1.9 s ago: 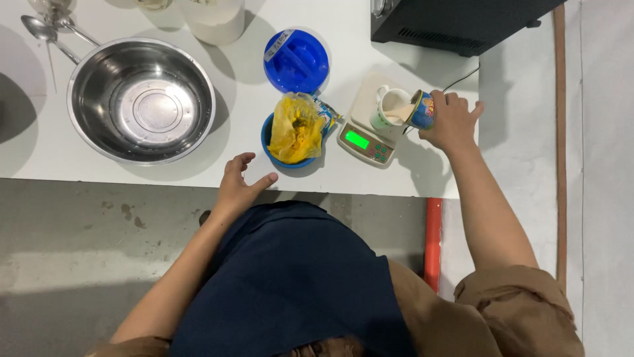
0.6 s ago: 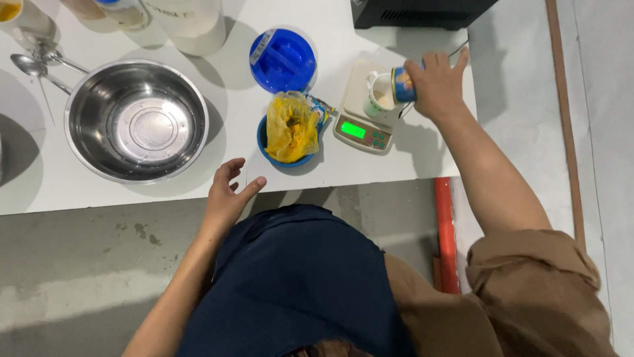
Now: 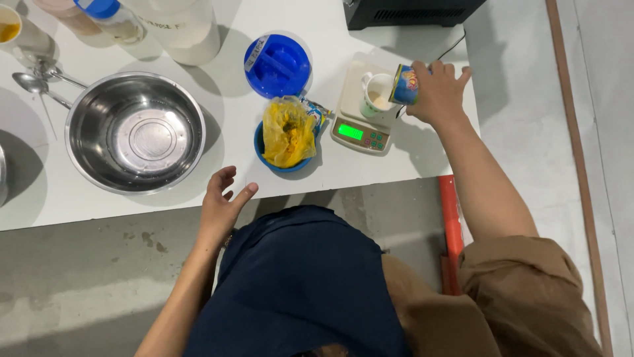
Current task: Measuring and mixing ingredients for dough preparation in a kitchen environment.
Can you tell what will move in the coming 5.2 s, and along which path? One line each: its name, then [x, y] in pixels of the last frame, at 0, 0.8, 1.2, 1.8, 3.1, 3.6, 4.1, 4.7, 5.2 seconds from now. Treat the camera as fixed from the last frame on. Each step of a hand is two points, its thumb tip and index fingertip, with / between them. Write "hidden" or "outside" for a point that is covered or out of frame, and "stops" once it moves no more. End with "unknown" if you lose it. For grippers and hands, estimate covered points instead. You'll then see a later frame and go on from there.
blue and green milk can: [407, 85] [426, 103] [411, 82] [405, 77] [399, 78] [393, 80] [422, 98] [282, 124] [72, 189]
left hand: [255, 185]/[233, 169] [266, 186]/[240, 162] [255, 187]/[227, 165] [255, 188]/[226, 168] [251, 189]/[223, 169] [249, 191]/[220, 171] [251, 195]/[223, 173] [284, 199]/[255, 160] [105, 223]/[55, 202]
right hand: [410, 115]/[416, 66] [417, 125]/[443, 81] [426, 84]/[406, 70] [421, 88]/[399, 71] [415, 85]/[396, 72] [405, 86]/[387, 70] [396, 123]/[439, 78] [254, 144]/[301, 102] [74, 206]/[83, 155]

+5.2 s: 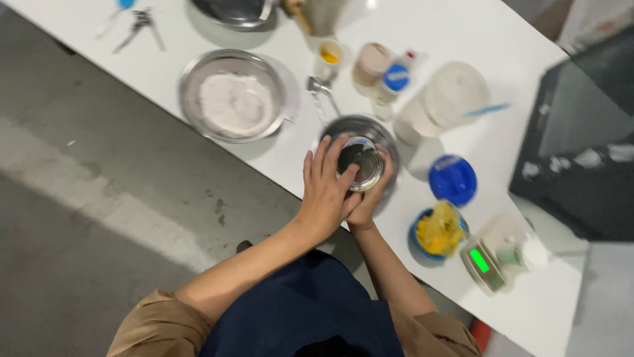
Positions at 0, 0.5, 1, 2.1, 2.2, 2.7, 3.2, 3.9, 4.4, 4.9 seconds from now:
blue and green milk can: [361, 165] [179, 145] outside [94, 75] [97, 73] [138, 45] [159, 56] [160, 81] [124, 101] [191, 115]
large empty steel mixing bowl: [234, 10] [234, 10] [234, 10] [234, 10] [234, 10] [258, 45] [264, 61] [275, 81] [235, 83] [241, 71]
left hand: [358, 197]/[357, 167] [227, 173]/[212, 151] [58, 176]/outside [139, 125]/[116, 90] [140, 123]/[117, 89] [171, 110]/[148, 65] [182, 112]/[174, 73] [186, 128]/[179, 93] [141, 146]/[135, 107] [194, 152]/[193, 110]
right hand: [343, 171]/[380, 151] [213, 157]/[236, 125] [40, 180]/[54, 128] [133, 142]/[154, 100] [151, 139]/[162, 94] [274, 81]/[273, 94] [278, 100]/[279, 101] [279, 124]/[278, 124] [236, 112]/[240, 112] [349, 277]/[368, 289]

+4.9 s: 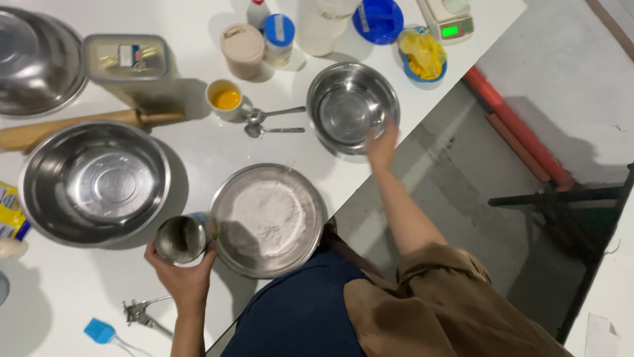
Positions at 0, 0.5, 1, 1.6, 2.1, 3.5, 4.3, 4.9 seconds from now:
blue and green milk can: [185, 238] [351, 151] [383, 113] [401, 98] [401, 98] [401, 98] [400, 112] [462, 67]
steel mixing bowl with a little water: [353, 108] [343, 109] [405, 51] [418, 33] [413, 31] [421, 33] [401, 80] [428, 54]
left hand: [213, 244]/[157, 237] [340, 173]/[304, 153] [369, 138]/[344, 119] [366, 140]/[340, 121] [359, 148]/[331, 134] [386, 137]/[355, 118] [399, 127]/[361, 118] [461, 95]/[431, 65]
right hand: [372, 129]/[389, 115] [372, 133]/[372, 133] [433, 87]/[429, 74] [452, 69]/[448, 55] [451, 65]/[446, 54] [454, 74]/[453, 59] [432, 107]/[423, 110] [445, 118]/[453, 72]

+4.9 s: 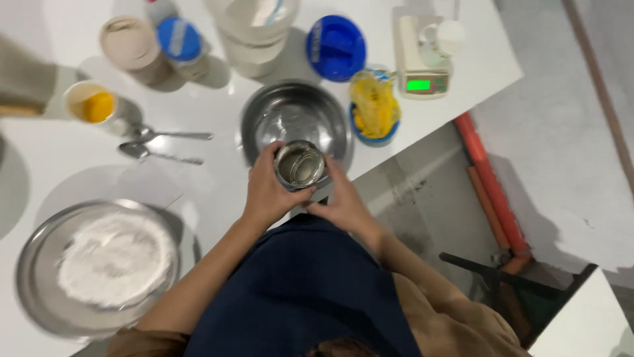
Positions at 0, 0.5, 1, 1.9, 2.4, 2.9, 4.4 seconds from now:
blue and green milk can: [300, 167] [449, 104] [489, 38] stops
left hand: [315, 190]/[286, 145] [396, 158]/[362, 115] [362, 155]/[323, 141] [345, 161]/[303, 153] [349, 157]/[310, 148] [341, 157]/[305, 150] [330, 165]/[298, 160]
right hand: [308, 205]/[326, 154] [418, 127]/[443, 92] [469, 60]/[497, 20] [468, 54]/[482, 13] [469, 50]/[483, 12] [473, 50]/[487, 11] [476, 56]/[483, 19]

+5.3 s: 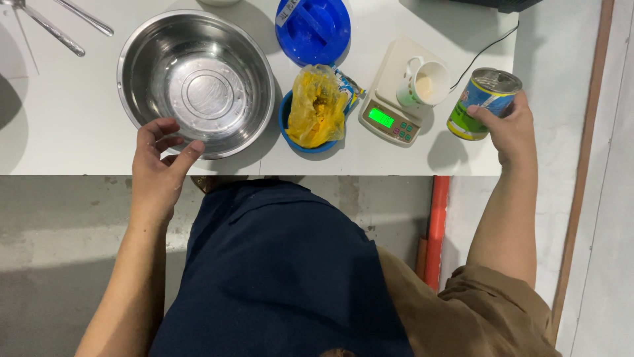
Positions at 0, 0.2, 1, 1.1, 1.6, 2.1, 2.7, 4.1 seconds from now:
blue and green milk can: [483, 103] [482, 104] [465, 93] [464, 93] [471, 100] [492, 104] [469, 100] [496, 104]
left hand: [202, 144]/[174, 122] [201, 143]/[173, 122] [196, 149]/[169, 127] [197, 149]/[171, 127] [199, 148]/[172, 127] [204, 142]/[193, 131] stops
right hand: [471, 112]/[494, 87] [469, 112]/[492, 87] [449, 120]/[480, 76] [448, 120]/[480, 75] [452, 114]/[485, 80] [478, 110]/[502, 92] [451, 128]/[485, 83] [483, 109]/[509, 89]

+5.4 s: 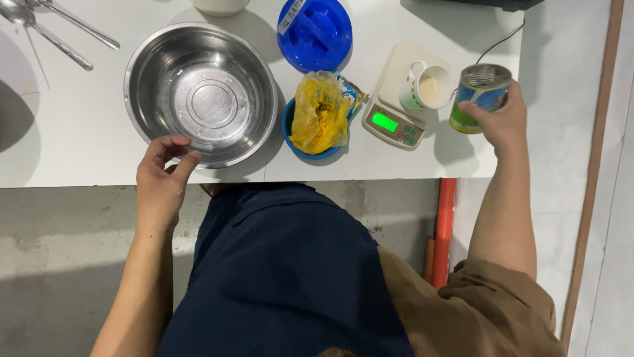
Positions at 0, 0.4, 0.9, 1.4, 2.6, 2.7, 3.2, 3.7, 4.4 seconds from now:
blue and green milk can: [479, 97] [496, 99] [474, 94] [474, 89] [493, 111] [489, 113] [475, 89] [469, 90] [501, 97]
right hand: [458, 111]/[496, 81] [483, 105]/[509, 84] [459, 119]/[493, 74] [462, 116]/[491, 71] [481, 118]/[502, 99] [480, 118]/[498, 96] [459, 114]/[497, 71] [461, 119]/[482, 77] [492, 107]/[522, 83]

